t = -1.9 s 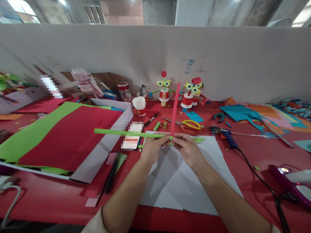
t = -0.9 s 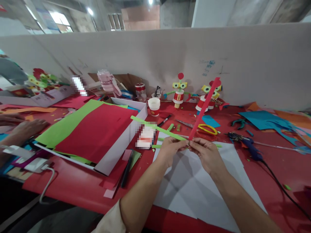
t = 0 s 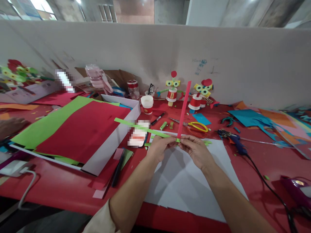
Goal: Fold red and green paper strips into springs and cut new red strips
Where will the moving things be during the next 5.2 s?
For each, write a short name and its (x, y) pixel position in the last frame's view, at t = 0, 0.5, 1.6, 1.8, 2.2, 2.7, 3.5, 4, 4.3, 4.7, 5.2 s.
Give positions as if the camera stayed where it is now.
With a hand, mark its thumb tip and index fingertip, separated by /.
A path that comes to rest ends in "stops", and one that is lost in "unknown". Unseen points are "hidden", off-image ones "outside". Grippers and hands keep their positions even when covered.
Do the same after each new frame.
joined red and green paper strips (paper spring): (178, 139) (177, 139) (179, 141) (180, 141) (179, 141) (179, 141) (183, 142) (185, 141) (187, 135) (182, 137) (180, 139)
left hand: (178, 138)/(177, 138) (178, 139)/(176, 139) (179, 139)/(177, 138) (180, 140)/(177, 137) (179, 139)/(176, 135) (180, 138)/(172, 134) (183, 144)/(181, 142) (184, 143)/(183, 142) (185, 142)/(184, 135) (181, 136)/(180, 139) (176, 135)/(175, 138)
right hand: (180, 139)/(181, 139) (179, 139)/(181, 139) (183, 142)/(183, 141) (182, 141)/(183, 141) (179, 141)/(183, 137) (179, 139)/(178, 142) (183, 142)/(184, 142) (186, 141)/(185, 141) (189, 135)/(189, 135) (183, 138)/(185, 139) (181, 141)/(184, 141)

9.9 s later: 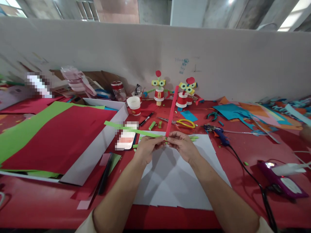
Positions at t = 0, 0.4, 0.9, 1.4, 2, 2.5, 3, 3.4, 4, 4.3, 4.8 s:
joined red and green paper strips (paper spring): (167, 137) (166, 138) (165, 139) (165, 139) (167, 137) (173, 133) (167, 135) (168, 137) (168, 137) (169, 135) (167, 136)
left hand: (167, 137)/(165, 139) (166, 138)/(163, 139) (166, 137)/(163, 138) (166, 136)/(163, 137) (168, 137)/(165, 136) (171, 143)/(168, 134) (165, 133)/(165, 134) (168, 136)/(167, 137) stops
right hand: (167, 139)/(169, 137) (166, 140)/(169, 138) (167, 139)/(168, 137) (167, 139)/(167, 137) (167, 139)/(169, 134) (174, 133)/(173, 132) (170, 136)/(171, 136) (170, 137)/(172, 137) (169, 137)/(171, 137) (169, 137)/(171, 136) (166, 139)/(166, 141)

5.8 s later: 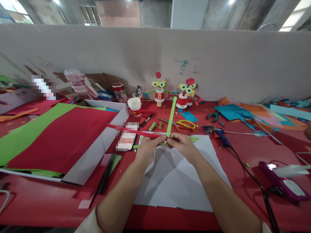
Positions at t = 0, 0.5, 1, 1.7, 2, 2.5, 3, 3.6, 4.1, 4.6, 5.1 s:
right hand: (166, 140)/(168, 143) (168, 138)/(171, 143) (167, 137)/(168, 140) (167, 136)/(169, 132) (166, 137)/(167, 136) (166, 139)/(167, 137) (165, 138)/(166, 136) (165, 139)/(165, 136) (165, 140)/(167, 138) (164, 137)/(167, 144) (166, 136)/(167, 142)

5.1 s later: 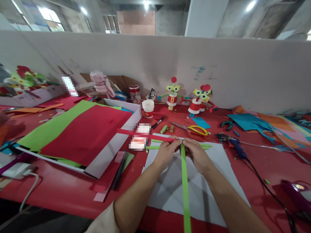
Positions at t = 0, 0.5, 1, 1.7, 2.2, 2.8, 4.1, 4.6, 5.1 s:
left hand: (181, 141)/(179, 147) (181, 141)/(178, 147) (181, 141)/(181, 147) (181, 141)/(180, 147) (183, 143)/(182, 147) (184, 146)/(179, 146) (182, 147)/(181, 144) (182, 147)/(180, 145) (179, 139)/(175, 138)
right hand: (181, 141)/(181, 147) (182, 141)/(183, 148) (187, 140)/(184, 147) (184, 142)/(184, 147) (185, 140)/(187, 146) (181, 146)/(185, 150) (180, 145)/(180, 150) (183, 143)/(183, 145) (181, 143)/(180, 141)

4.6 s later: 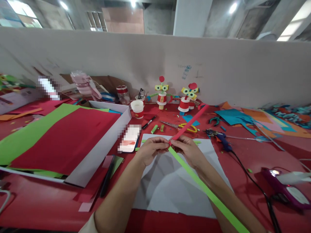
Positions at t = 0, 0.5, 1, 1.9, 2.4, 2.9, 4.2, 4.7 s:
joined red and green paper strips (paper spring): (170, 144) (166, 138) (168, 140) (168, 142) (167, 142) (171, 140) (170, 139) (168, 142)
left hand: (170, 145)/(168, 143) (167, 138)/(163, 137) (168, 137)/(167, 140) (169, 138)/(166, 140) (167, 138)/(164, 142) (170, 141)/(168, 137) (170, 138)/(169, 139) (169, 139)/(166, 141)

